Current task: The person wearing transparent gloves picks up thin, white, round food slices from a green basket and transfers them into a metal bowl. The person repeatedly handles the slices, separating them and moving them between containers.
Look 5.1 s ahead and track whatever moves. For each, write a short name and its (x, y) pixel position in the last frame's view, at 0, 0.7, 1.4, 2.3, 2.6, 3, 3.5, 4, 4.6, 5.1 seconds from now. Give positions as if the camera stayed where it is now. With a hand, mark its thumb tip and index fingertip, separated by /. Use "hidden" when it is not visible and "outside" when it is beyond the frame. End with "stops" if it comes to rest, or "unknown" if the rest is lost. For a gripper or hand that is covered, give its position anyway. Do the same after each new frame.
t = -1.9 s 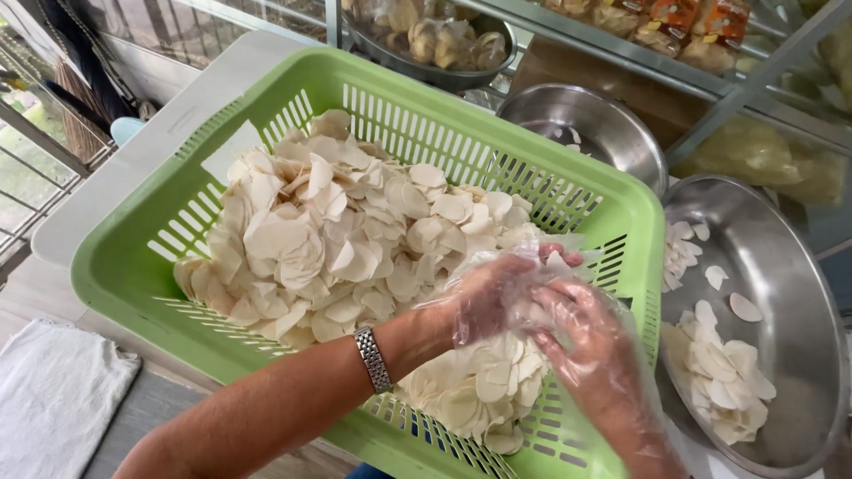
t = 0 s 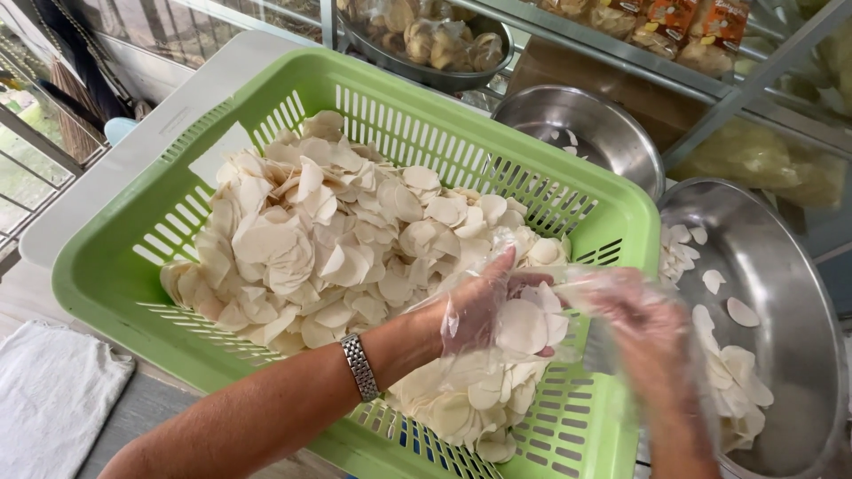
small handful of white slices: (527, 323) (529, 323) (521, 318) (517, 306) (514, 313) (516, 315) (526, 317) (526, 327) (518, 310) (507, 289)
thin round white slices: hidden hidden hidden hidden hidden hidden hidden (583, 299) (551, 278) (549, 275)
left hand: (510, 246)/(556, 284) (515, 291)/(541, 266) (520, 291)/(518, 277) (501, 228)/(539, 259) (517, 244)/(552, 272) (525, 260)/(544, 271) (531, 268)/(550, 283) (559, 309)/(559, 290) (542, 282)/(534, 282) (523, 278)/(523, 279)
right hand: (596, 297)/(595, 286) (702, 223)/(695, 237) (608, 248)/(607, 241) (539, 326)/(531, 292) (554, 349)/(533, 303) (558, 339)/(533, 309) (558, 319)/(557, 302) (592, 296)/(597, 285) (559, 309)/(571, 314) (581, 300)/(594, 301)

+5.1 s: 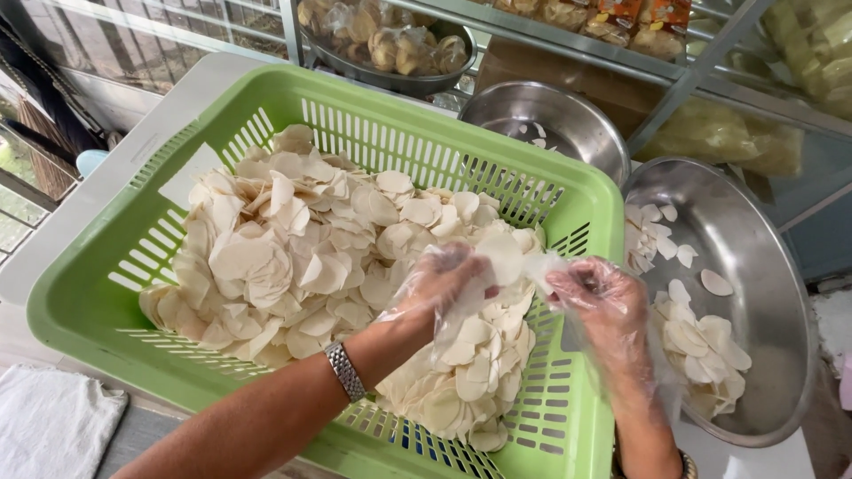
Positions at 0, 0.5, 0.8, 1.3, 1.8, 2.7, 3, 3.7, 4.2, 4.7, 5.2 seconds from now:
small handful of white slices: (479, 282) (487, 305) (486, 301) (491, 291) (488, 289) (492, 284) (495, 289) (471, 295) (472, 294) (476, 293) (487, 300)
thin round white slices: (516, 263) (513, 281) (516, 279) (516, 281) (516, 280) (529, 262) (512, 283) (567, 285) (742, 330) hidden hidden
left hand: (492, 269)/(494, 271) (504, 281)/(508, 273) (514, 274)/(514, 270) (496, 268)/(495, 266) (501, 269)/(494, 265) (484, 276)/(502, 267) (496, 283)/(501, 272) (498, 265)/(494, 257) (496, 264)/(494, 261) (504, 269)/(513, 270) (509, 266)/(516, 271)
right hand: (547, 284)/(560, 284) (528, 285)/(531, 283) (539, 287)/(537, 284) (546, 277)/(530, 286) (531, 297)/(528, 286) (537, 279)/(547, 280) (518, 293)/(529, 286) (590, 289)/(596, 276) (746, 363)/(749, 367) (570, 288)/(572, 280) (551, 289)/(554, 278)

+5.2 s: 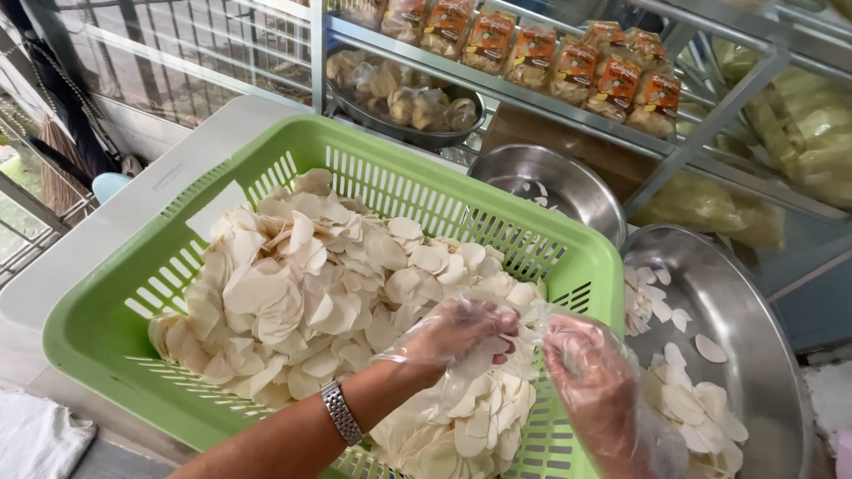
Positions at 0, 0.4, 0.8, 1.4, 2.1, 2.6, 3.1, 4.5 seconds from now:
small handful of white slices: (485, 351) (486, 357) (487, 350) (490, 357) (476, 364) (472, 336) (477, 344) (474, 335)
thin round white slice: hidden hidden hidden hidden (522, 348) (679, 360) hidden hidden
left hand: (508, 319)/(515, 325) (513, 333)/(510, 345) (512, 331)/(506, 345) (511, 348)/(508, 360) (510, 347)/(504, 362) (491, 290)/(507, 315) (481, 276)/(516, 316) (463, 263)/(507, 298)
right hand: (549, 345)/(552, 335) (533, 349)/(536, 340) (578, 344)/(574, 325) (525, 360)/(528, 330) (549, 347)/(550, 334) (710, 375)/(708, 356) (615, 353)/(619, 341) (674, 251)/(679, 262)

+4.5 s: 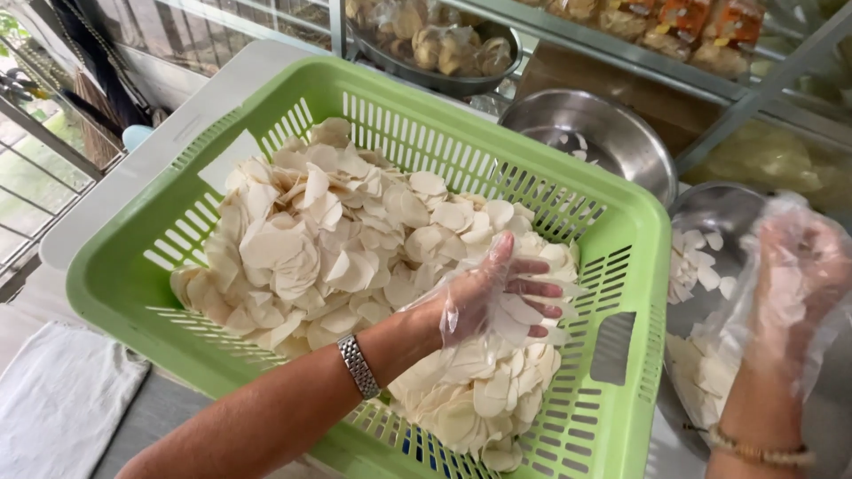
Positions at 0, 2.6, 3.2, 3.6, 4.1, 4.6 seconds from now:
large handful of white slices: hidden (495, 313) (509, 329) (545, 288) (583, 243) (561, 266)
left hand: (505, 236)/(551, 274) (463, 344)/(448, 321) (483, 337)/(479, 321) (493, 299)/(509, 293) (523, 249)/(511, 226) (513, 207)/(584, 238)
right hand: (755, 225)/(760, 238) (513, 337)/(522, 297) (526, 371)/(538, 360) (565, 301)/(549, 251) (654, 238)/(640, 174) (622, 266)/(606, 236)

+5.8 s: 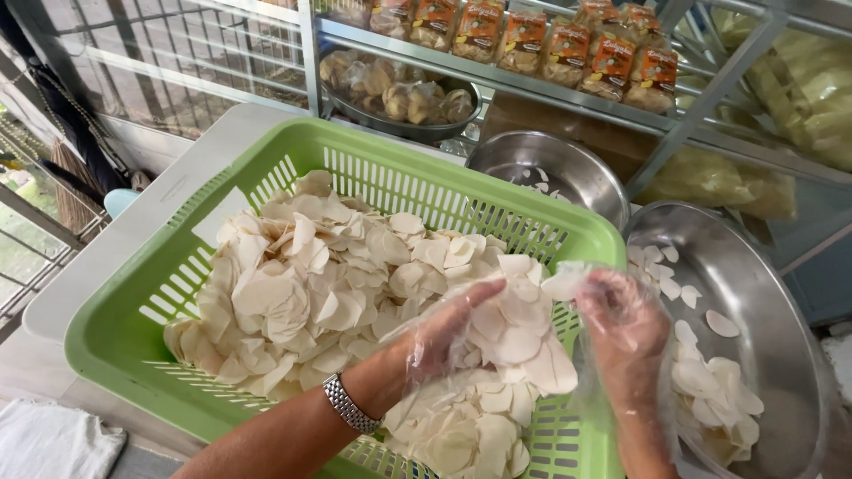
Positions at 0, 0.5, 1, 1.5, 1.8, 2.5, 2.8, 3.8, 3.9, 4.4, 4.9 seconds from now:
large handful of white slices: (516, 333) (519, 329) (525, 334) (511, 313) (504, 321) (509, 334) (508, 341) (502, 341) (499, 349) (495, 356) (493, 334)
small white slice: hidden hidden (551, 292) (722, 262) hidden hidden hidden hidden hidden hidden hidden
left hand: (498, 274)/(504, 288) (509, 293)/(520, 310) (510, 309)/(515, 317) (492, 292)/(503, 300) (489, 290)/(503, 303) (491, 295)/(512, 306) (483, 288)/(520, 320) (469, 278)/(490, 298) (467, 276)/(487, 292) (463, 274)/(505, 311) (452, 268)/(471, 287)
right hand: (583, 294)/(586, 283) (553, 316)/(541, 295) (564, 309)/(561, 302) (720, 270)/(729, 271) (690, 267)/(698, 254) (704, 264)/(714, 253) (687, 264)/(709, 251) (533, 294)/(527, 285) (514, 308)/(507, 296) (495, 318)/(493, 299) (603, 160)/(611, 160)

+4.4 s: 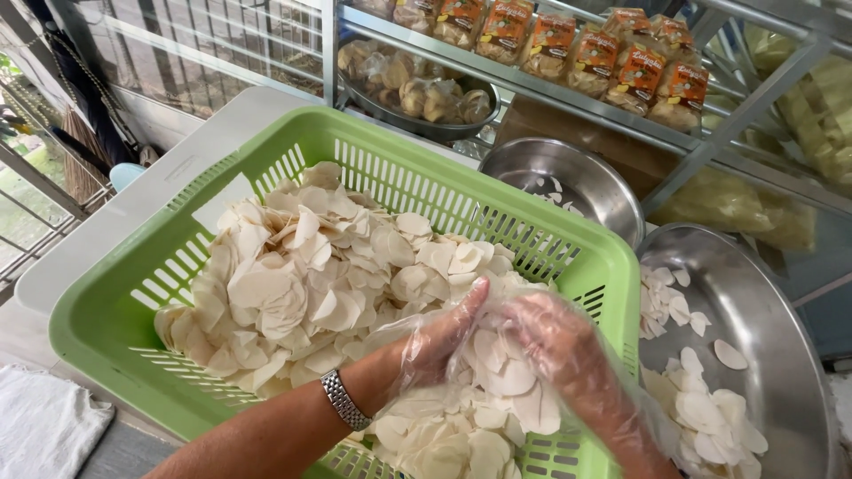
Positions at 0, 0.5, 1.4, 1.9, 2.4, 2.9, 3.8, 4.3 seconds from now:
large handful of white slices: (509, 362) (508, 339) (520, 363) (522, 364) (510, 353) (508, 349) (519, 351) (518, 358)
left hand: (484, 276)/(522, 318) (474, 269)/(487, 290) (489, 278)/(522, 305) (499, 288)/(518, 316) (499, 283)/(528, 306) (494, 284)/(512, 284) (504, 286)/(528, 305) (511, 302)/(515, 293)
right hand: (510, 323)/(509, 304) (632, 172)/(642, 173) (578, 334)/(573, 314) (593, 329)/(577, 329) (522, 368)/(518, 317) (522, 367)/(526, 319) (546, 326)/(547, 305) (529, 341)/(532, 308)

